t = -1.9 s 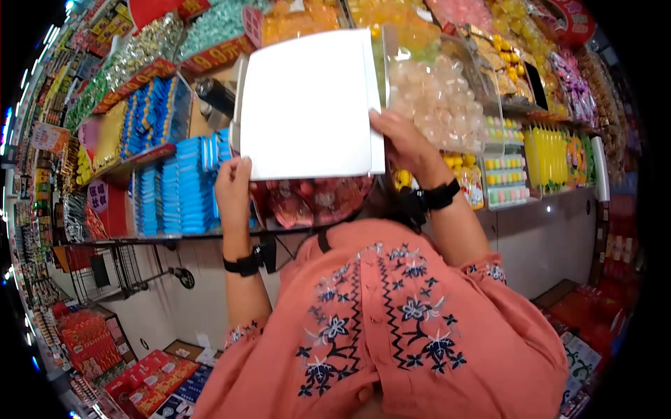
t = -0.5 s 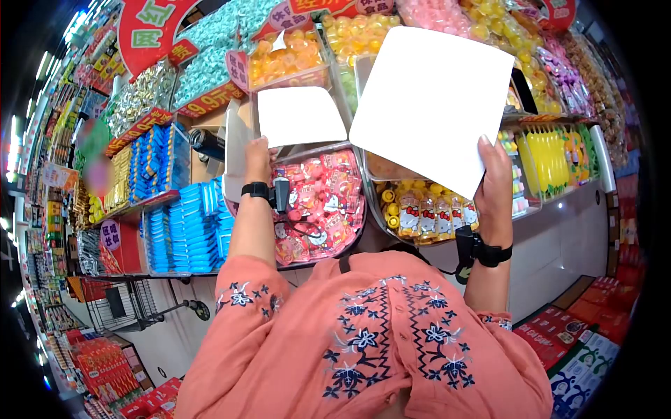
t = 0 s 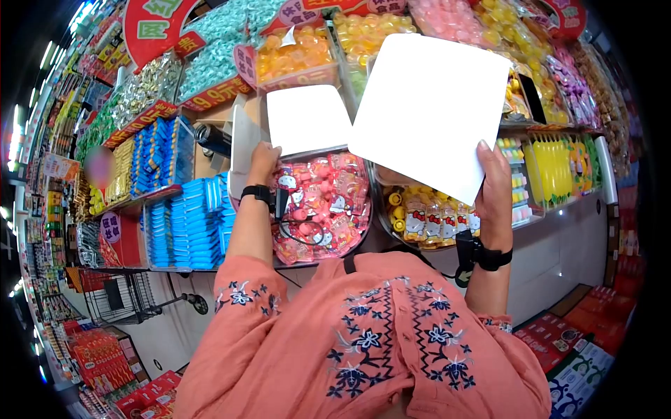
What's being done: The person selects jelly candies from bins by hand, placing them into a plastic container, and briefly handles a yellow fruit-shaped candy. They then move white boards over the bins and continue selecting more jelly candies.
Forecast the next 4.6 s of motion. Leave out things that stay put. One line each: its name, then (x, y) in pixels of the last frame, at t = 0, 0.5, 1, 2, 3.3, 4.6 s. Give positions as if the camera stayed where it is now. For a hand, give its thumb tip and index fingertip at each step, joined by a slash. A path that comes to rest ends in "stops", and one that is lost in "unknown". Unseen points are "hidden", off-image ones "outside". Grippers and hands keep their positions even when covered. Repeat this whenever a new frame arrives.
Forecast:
left hand: (280, 147)/(277, 152) (280, 143)/(277, 144) (279, 149)/(273, 149) (335, 132)/(325, 113) (305, 106)/(284, 92) (316, 112)/(304, 84)

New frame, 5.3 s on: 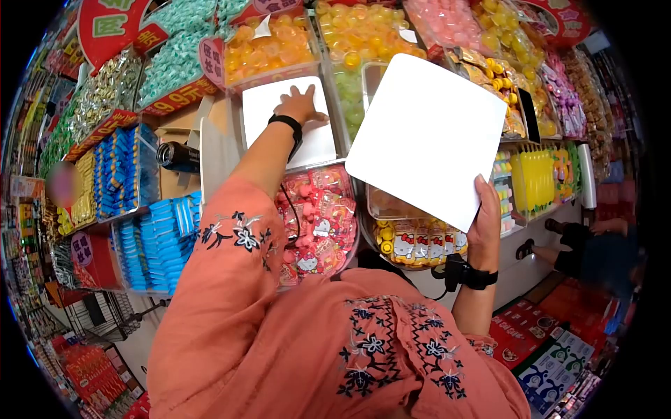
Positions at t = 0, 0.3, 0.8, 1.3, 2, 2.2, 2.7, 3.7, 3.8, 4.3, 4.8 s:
white square board: (428, 137) (427, 138) (427, 136) (427, 134) (431, 132) (429, 131) (427, 126) (159, 239) (172, 256) (190, 236) (187, 246)
left hand: (326, 121)/(312, 86) (288, 121)/(266, 93) (284, 116)/(263, 95) (279, 120)/(257, 102) (278, 143)/(264, 122) (283, 149)/(266, 126) (309, 145)/(301, 127) (158, 329)/(153, 314) (165, 332)/(161, 318) (167, 295)/(165, 286) (191, 288)/(188, 276)
right hand: (482, 176)/(470, 167) (482, 177)/(468, 169) (481, 173)/(468, 164) (481, 170)/(469, 161) (488, 165)/(474, 158) (487, 162)/(473, 155) (489, 163)/(474, 155) (356, 250)/(323, 235) (355, 251)/(325, 238) (377, 255)/(348, 247) (398, 251)/(367, 247)

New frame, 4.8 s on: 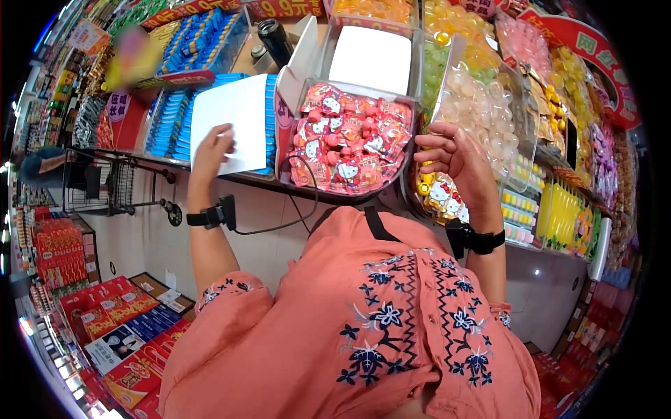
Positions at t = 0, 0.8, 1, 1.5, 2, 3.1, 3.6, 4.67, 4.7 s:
left hand: (231, 133)/(231, 128) (285, 193)/(281, 194) (273, 211)/(272, 214) (324, 147)/(300, 129) (347, 47)/(337, 50) (373, 60)/(366, 48) (371, 71)/(372, 56) (402, 52)/(396, 46) (408, 47)/(404, 42)
right hand: (462, 129)/(432, 129) (517, 163)/(490, 157) (516, 162)/(488, 158) (524, 146)/(498, 142) (482, 90)/(465, 86) (443, 71)/(431, 73) (442, 77)/(433, 78) (503, 126)/(494, 119) (507, 127)/(499, 120)

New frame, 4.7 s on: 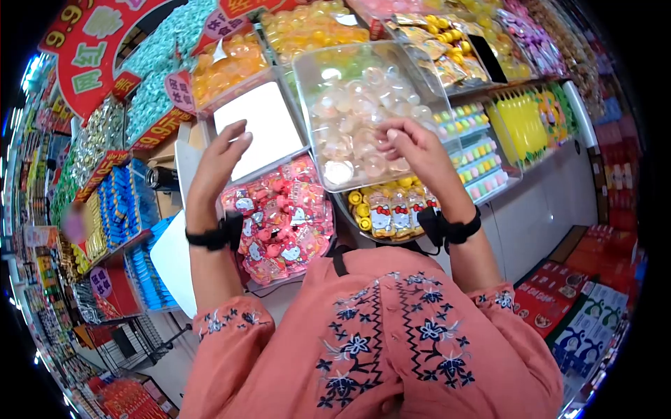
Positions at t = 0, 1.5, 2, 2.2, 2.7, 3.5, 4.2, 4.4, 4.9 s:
clear pale jelly cup: hidden (373, 90) (330, 112) (284, 105) (289, 136) (299, 141) stops
clear pale jelly cup: hidden hidden hidden hidden hidden hidden (344, 142) (336, 143) (300, 147)
left hand: (247, 135)/(246, 123) (317, 75)/(316, 61) (337, 129)/(320, 89) (299, 116)/(281, 88) (296, 147)/(284, 128) (294, 139)/(290, 138) (272, 120)/(275, 119) (293, 129)/(301, 128) (281, 132)/(302, 135)
right hand: (393, 133)/(382, 129) (391, 78)/(372, 87) (350, 97)/(327, 105) (345, 98)/(323, 111) (360, 107)/(344, 116) (348, 147)/(346, 140) (352, 143)/(356, 140) (348, 136)/(352, 140) (318, 140)/(315, 141)

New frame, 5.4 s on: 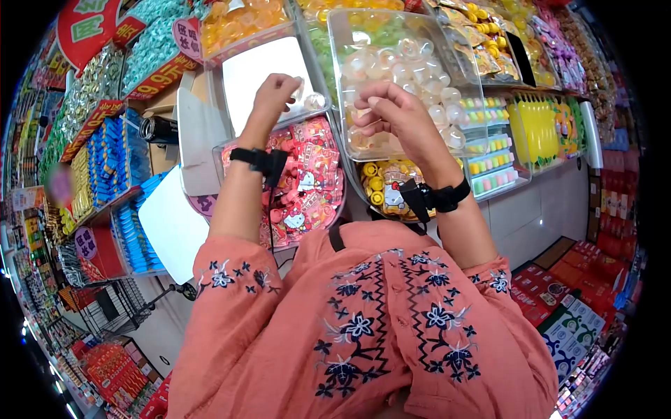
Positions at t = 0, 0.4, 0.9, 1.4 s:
left hand: (300, 79)/(293, 81) (305, 90)/(306, 90) (318, 100)/(307, 93) (299, 93)/(298, 93)
right hand: (373, 100)/(363, 97) (382, 107)/(374, 104) (381, 117)/(378, 112) (365, 134)/(369, 125)

